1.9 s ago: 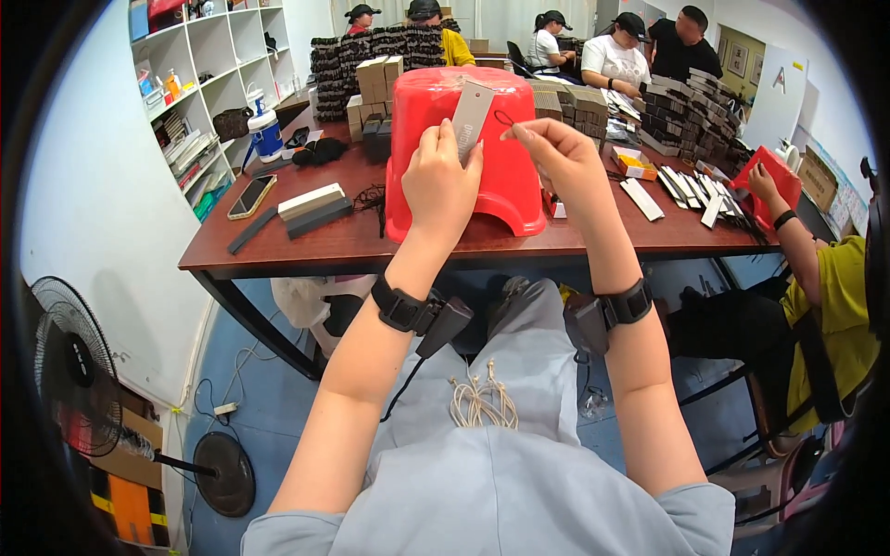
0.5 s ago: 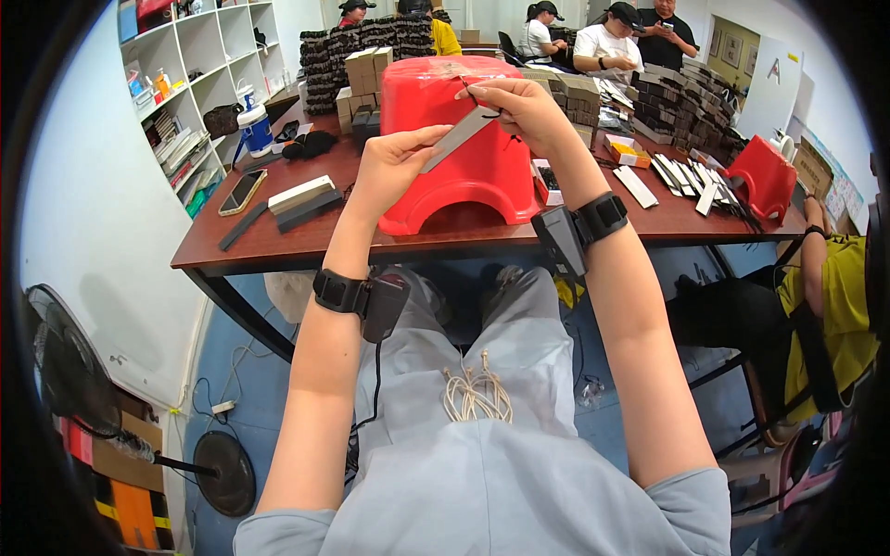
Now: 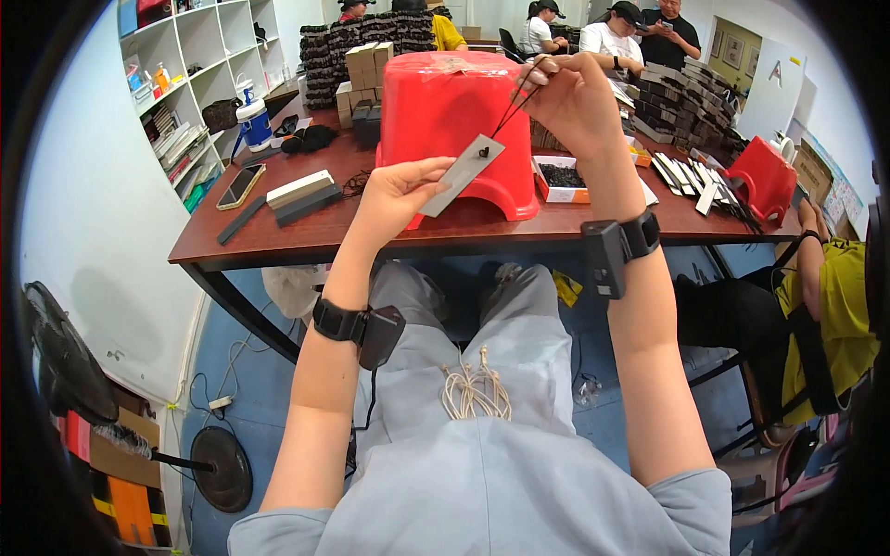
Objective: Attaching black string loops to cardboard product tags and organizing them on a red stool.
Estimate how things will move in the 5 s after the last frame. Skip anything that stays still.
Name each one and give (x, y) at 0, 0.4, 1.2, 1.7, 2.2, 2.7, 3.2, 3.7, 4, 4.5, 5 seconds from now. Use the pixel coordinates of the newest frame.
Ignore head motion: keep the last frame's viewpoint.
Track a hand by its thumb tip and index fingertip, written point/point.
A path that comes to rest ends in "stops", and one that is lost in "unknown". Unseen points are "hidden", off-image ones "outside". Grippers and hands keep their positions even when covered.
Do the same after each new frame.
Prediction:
grey and black cardboard tag pair: (462, 175) (465, 227) (455, 279) (449, 294) (434, 305) (451, 331) (447, 339) (449, 342) (448, 332) (438, 362) (458, 334)
black string loop: (512, 106) (499, 160) (506, 224) (481, 283) (517, 265) (488, 266) (508, 280) (548, 242) (505, 280) (514, 305) (523, 279)
left hand: (441, 186)/(450, 159) (448, 239)/(456, 205) (435, 294)/(442, 260) (423, 303)/(438, 270) (408, 319)/(426, 282) (425, 338)/(443, 305) (424, 347)/(439, 320) (430, 353)/(437, 327) (430, 342)/(438, 323) (414, 366)/(433, 347) (444, 340)/(455, 327)
right hand: (558, 57)/(550, 70) (519, 192)/(486, 123) (540, 195)/(529, 190) (495, 266)/(458, 289) (558, 248)/(551, 259) (501, 307)/(488, 233) (537, 239)/(531, 229) (596, 199)/(603, 206) (525, 289)/(522, 246) (520, 311)/(515, 305) (539, 265)/(536, 259)

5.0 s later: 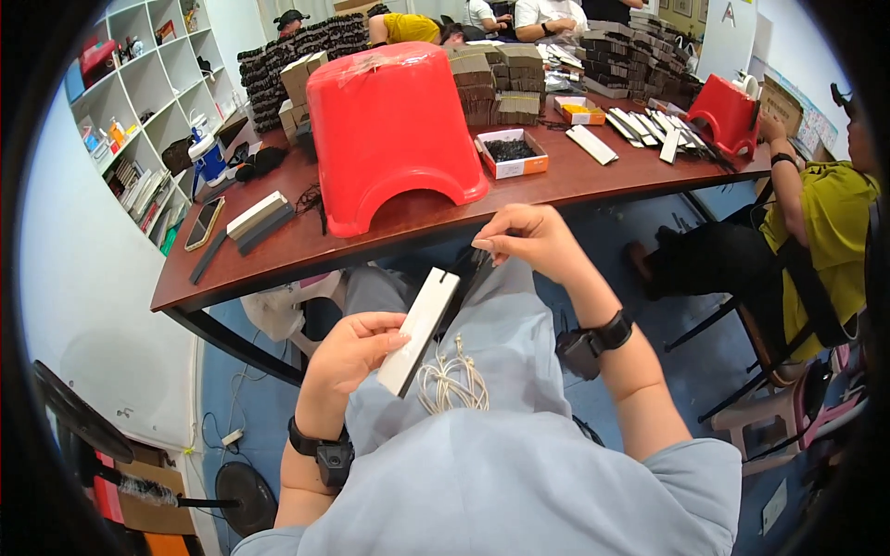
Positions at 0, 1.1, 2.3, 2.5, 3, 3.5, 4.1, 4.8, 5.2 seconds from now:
grey and black cardboard tag pair: (419, 331) (579, 144) stops
stack of grey cardboard tags: (256, 213) (256, 213) (258, 211) (262, 209) (261, 210) (262, 210) (248, 193) (245, 204) (238, 207)
stack of black cardboard tags: (266, 229) (266, 229) (266, 229) (266, 229) (266, 229) (266, 229) (266, 229) (262, 208) (255, 211)
left hand: (404, 339)/(415, 324) (388, 295)/(397, 287) (265, 211)/(252, 197) (266, 212)/(257, 208) (264, 203)/(252, 190) (262, 222)/(253, 217) (258, 213)/(249, 205) (260, 240)/(248, 232) (256, 244)/(244, 237)
right hand: (487, 247)/(483, 241) (592, 154)/(598, 150) (566, 156)/(573, 145) (564, 156)/(570, 145) (563, 155)/(569, 146) (564, 157)/(569, 147) (579, 150)/(583, 141) (532, 147)/(532, 127) (460, 170)/(458, 145)

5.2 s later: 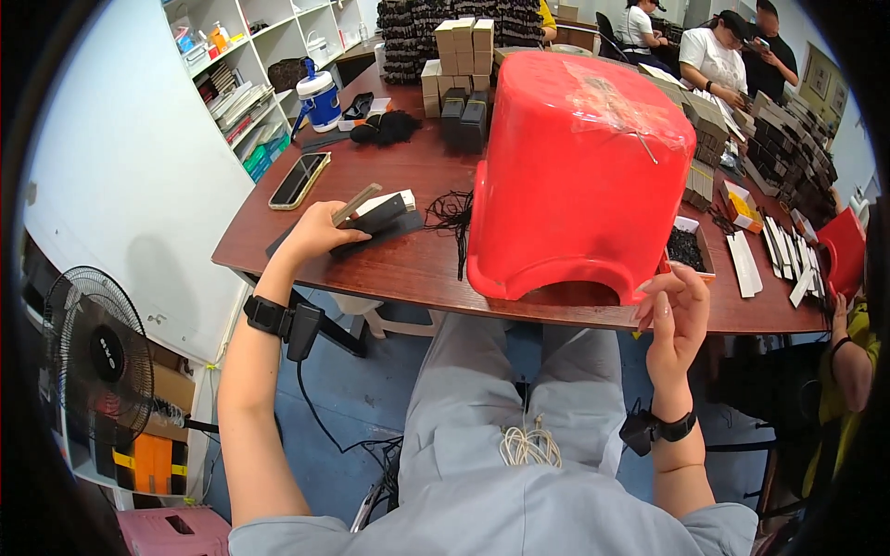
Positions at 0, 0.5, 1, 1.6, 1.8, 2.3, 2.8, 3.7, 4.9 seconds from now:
stack of grey cardboard tags: (356, 203) (516, 269) (531, 271) (558, 249) (560, 258) (557, 254) (549, 236) (557, 209) (552, 214)
stack of black cardboard tags: (378, 214) (573, 256) (670, 273) (673, 274) (672, 274) (675, 267) (698, 221) (691, 215) (700, 213)
left hand: (364, 237)/(350, 221) (551, 309)/(531, 261) (568, 319)/(559, 263) (594, 297)/(572, 244) (594, 308)/(573, 250) (602, 307)/(573, 246) (598, 281)/(579, 234) (613, 245)/(591, 222) (594, 249)/(541, 206)
right hand: (663, 300)/(672, 267) (516, 341)/(525, 271) (616, 327)/(635, 299) (638, 322)/(662, 301) (639, 315)/(656, 291) (647, 311)/(670, 278) (666, 253)/(683, 238) (657, 240)/(667, 224) (658, 235)/(669, 224)

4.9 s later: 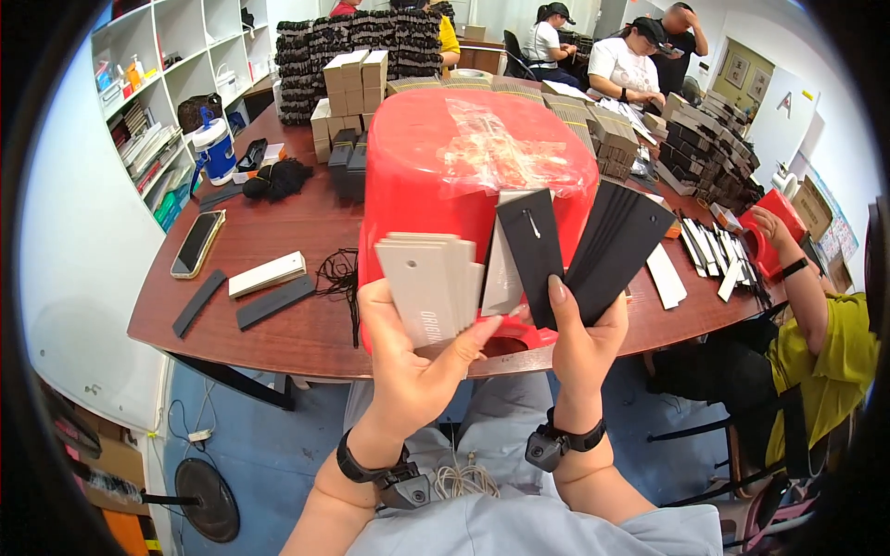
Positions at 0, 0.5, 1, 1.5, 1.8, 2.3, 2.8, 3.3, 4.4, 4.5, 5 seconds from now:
stack of grey cardboard tags: (431, 288) (441, 257) (444, 257) (415, 268) (418, 249) (378, 268) (416, 263) (419, 250) (414, 282) (420, 274) (417, 258)
stack of black cardboard tags: (606, 253) (607, 251) (608, 251) (607, 249) (618, 253) (605, 272) (599, 246) (640, 255) (585, 289) (586, 290) (596, 276)
left hand: (482, 319)/(418, 279) (499, 283)/(483, 244) (502, 286)/(469, 237) (479, 280)/(446, 249) (481, 261)/(445, 229) (434, 269)/(406, 249) (485, 290)/(476, 272) (486, 272)/(474, 261) (460, 312)/(442, 282) (469, 308)/(448, 276) (482, 286)/(464, 258)
right hand: (559, 286)/(571, 271) (550, 283)/(569, 264) (549, 284)/(571, 262) (546, 284)/(565, 264) (566, 283)/(580, 269) (556, 313)/(554, 303) (543, 279)/(547, 270) (594, 272)/(596, 261) (564, 321)/(575, 304) (565, 321)/(577, 303) (585, 303)/(599, 273)

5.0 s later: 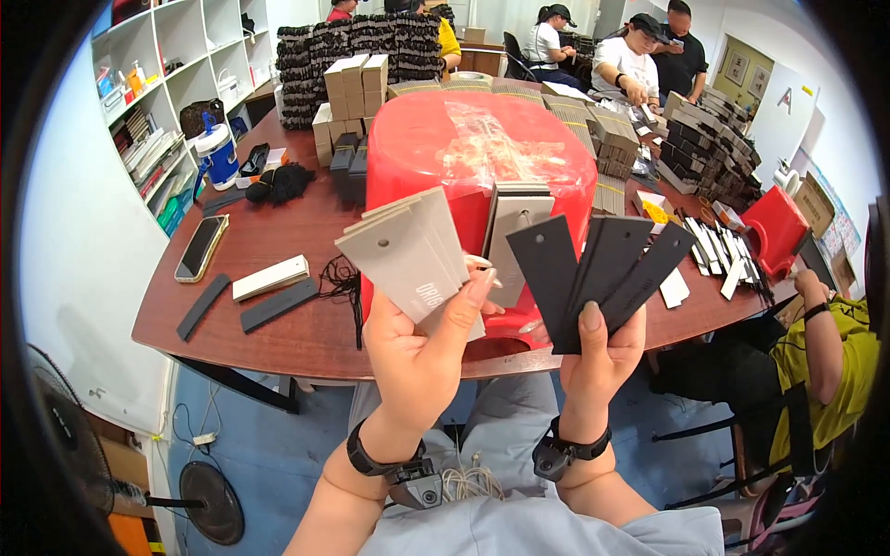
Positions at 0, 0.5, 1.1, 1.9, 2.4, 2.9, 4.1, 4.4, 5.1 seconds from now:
stack of grey cardboard tags: (414, 260) (466, 265) (456, 250) (341, 280) (416, 296) (420, 280) (475, 289) (493, 282) (482, 277)
stack of black cardboard tags: (595, 275) (592, 257) (600, 257) (587, 289) (569, 333) (574, 325) (583, 276) stops
left hand: (479, 287)/(461, 260) (501, 299)/(487, 257) (494, 277)/(480, 250) (398, 281)/(393, 260) (513, 328)/(505, 321) (517, 319)/(498, 309) (494, 310)/(489, 286) (500, 302)/(484, 283) (495, 296)/(478, 281)
right hand: (585, 303)/(599, 272) (568, 282)/(579, 251) (588, 276)/(594, 256) (564, 309)/(585, 298) (533, 345)/(542, 326) (547, 345)/(566, 331) (564, 285)/(571, 276) (562, 285)/(568, 273) (562, 284)/(563, 270)

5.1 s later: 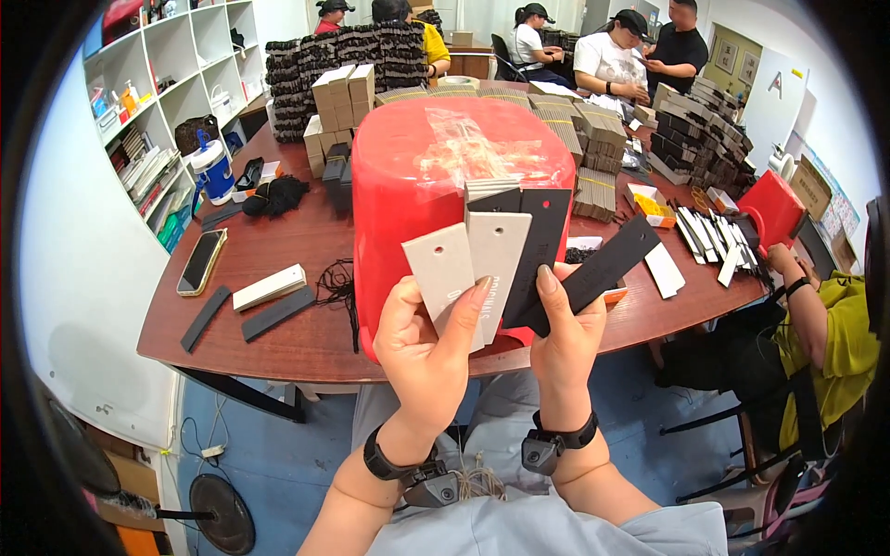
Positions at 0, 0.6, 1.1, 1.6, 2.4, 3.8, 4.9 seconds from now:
stack of grey cardboard tags: (464, 274) (447, 262) (438, 263) (456, 288) (488, 259) (458, 261) (458, 261)
stack of black cardboard tags: (573, 267) (574, 267) (594, 269) (586, 253) (549, 287) (515, 261) (525, 262)
single grey cardboard tag: hidden hidden hidden hidden (266, 289) (261, 252) (492, 258)
left hand: (478, 292)/(461, 278) (475, 272)/(458, 264) (466, 274)/(454, 259) (451, 299)/(458, 287) (485, 271)/(484, 276) (267, 271)/(259, 249) (509, 290)/(461, 289)
right hand: (547, 278)/(548, 265) (556, 271)/(556, 261) (528, 286)/(533, 277) (528, 272)/(524, 260) (526, 319)/(520, 290) (501, 284)/(495, 281) (496, 307)/(497, 294)

